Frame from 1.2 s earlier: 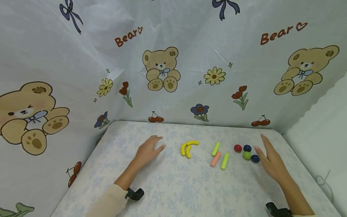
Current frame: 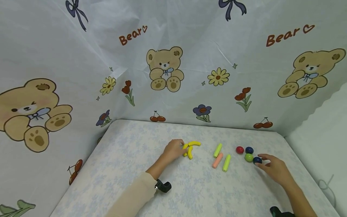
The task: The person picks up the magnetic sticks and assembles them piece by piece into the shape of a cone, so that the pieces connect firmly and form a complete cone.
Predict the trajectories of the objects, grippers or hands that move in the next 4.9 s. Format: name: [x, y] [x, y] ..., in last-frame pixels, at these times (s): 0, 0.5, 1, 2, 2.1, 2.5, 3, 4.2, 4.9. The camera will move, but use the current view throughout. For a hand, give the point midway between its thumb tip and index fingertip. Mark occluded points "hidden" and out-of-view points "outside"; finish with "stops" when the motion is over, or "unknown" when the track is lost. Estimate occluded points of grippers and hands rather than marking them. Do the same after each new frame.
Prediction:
yellow curved magnetic stick: [185, 148] [184, 147] [185, 150] [178, 153] [177, 154] [176, 158] [176, 165] [181, 171] [181, 173]
dark blue magnetic ball: [258, 160] [257, 161] [257, 161] [253, 159] [249, 159] [231, 163] [217, 163] [196, 167] [193, 169]
left hand: [189, 149] [186, 149] [188, 152] [182, 153] [181, 154] [181, 159] [180, 166] [186, 171] [188, 174]
right hand: [261, 161] [260, 161] [260, 161] [255, 160] [251, 159] [234, 162] [219, 164] [198, 167] [195, 169]

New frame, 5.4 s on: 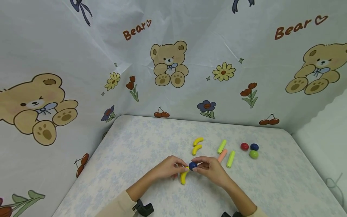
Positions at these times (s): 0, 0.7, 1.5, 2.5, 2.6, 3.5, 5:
yellow curved magnetic stick: [183, 176] [180, 177] [176, 177] stops
yellow curved magnetic stick: [196, 148] [196, 148] [196, 148] [196, 148] [196, 148] [195, 149] [196, 159]
dark blue magnetic ball: [192, 166] [188, 166] [184, 167] stops
right hand: [195, 166] [190, 167] [190, 168] [202, 152] [202, 151] [199, 151] [200, 161]

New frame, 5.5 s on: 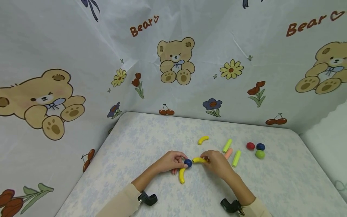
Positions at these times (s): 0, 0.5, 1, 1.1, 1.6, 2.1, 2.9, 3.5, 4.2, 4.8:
yellow curved magnetic stick: [182, 175] [183, 176] [184, 181] [183, 182] [184, 188] stops
yellow curved magnetic stick: [200, 160] [198, 161] [195, 162] [194, 162] [190, 164] stops
dark blue magnetic ball: [188, 163] [188, 164] [186, 168] [185, 168] [183, 173] stops
right hand: [204, 162] [202, 162] [202, 162] [201, 162] [197, 163] [203, 156] [229, 142] [250, 138] [275, 140] [269, 149]

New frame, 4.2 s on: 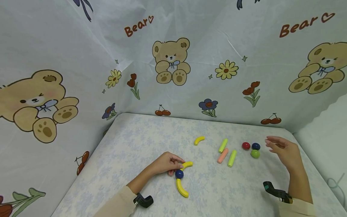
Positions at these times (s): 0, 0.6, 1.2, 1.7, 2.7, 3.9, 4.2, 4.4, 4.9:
green magnetic ball: [255, 154] [255, 154] [254, 154] [253, 155] [252, 151] [231, 146] [224, 148] [220, 149] [213, 153]
right hand: [270, 140] [264, 148] [260, 152] [258, 155] [255, 152] [235, 147] [228, 148] [224, 150] [217, 154]

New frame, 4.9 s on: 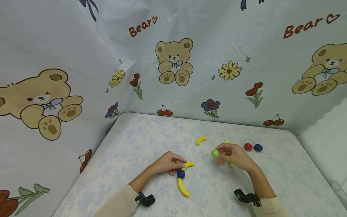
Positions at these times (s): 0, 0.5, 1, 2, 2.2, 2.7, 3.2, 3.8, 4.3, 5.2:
yellow curved magnetic stick: [182, 189] [182, 189] [182, 191] [183, 191] [183, 191] [185, 195] stops
yellow curved magnetic stick: [188, 165] [188, 165] [188, 166] [186, 167] [185, 167] [179, 171] stops
dark blue magnetic ball: [181, 174] [181, 174] [181, 176] [181, 176] [181, 176] [179, 181] stops
green magnetic ball: [215, 153] [207, 157] [201, 162] [197, 164] [196, 164] [188, 163] stops
right hand: [219, 154] [210, 158] [205, 163] [200, 164] [200, 163] [196, 164] [200, 158] [205, 144] [204, 140] [201, 147]

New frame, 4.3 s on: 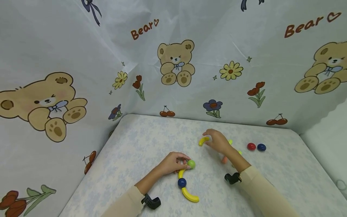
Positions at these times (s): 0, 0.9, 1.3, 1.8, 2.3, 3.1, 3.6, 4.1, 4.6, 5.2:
yellow curved magnetic stick: [189, 197] [189, 196] [189, 196] [189, 196] [189, 195] [191, 190] [191, 191] [193, 193] stops
yellow curved magnetic stick: [204, 140] [203, 145] [202, 147] [202, 152] [203, 156] [201, 160] [200, 159] stops
right hand: [207, 140] [204, 147] [204, 149] [204, 153] [205, 158] [203, 162] [200, 162] [201, 160] [202, 160] [206, 155]

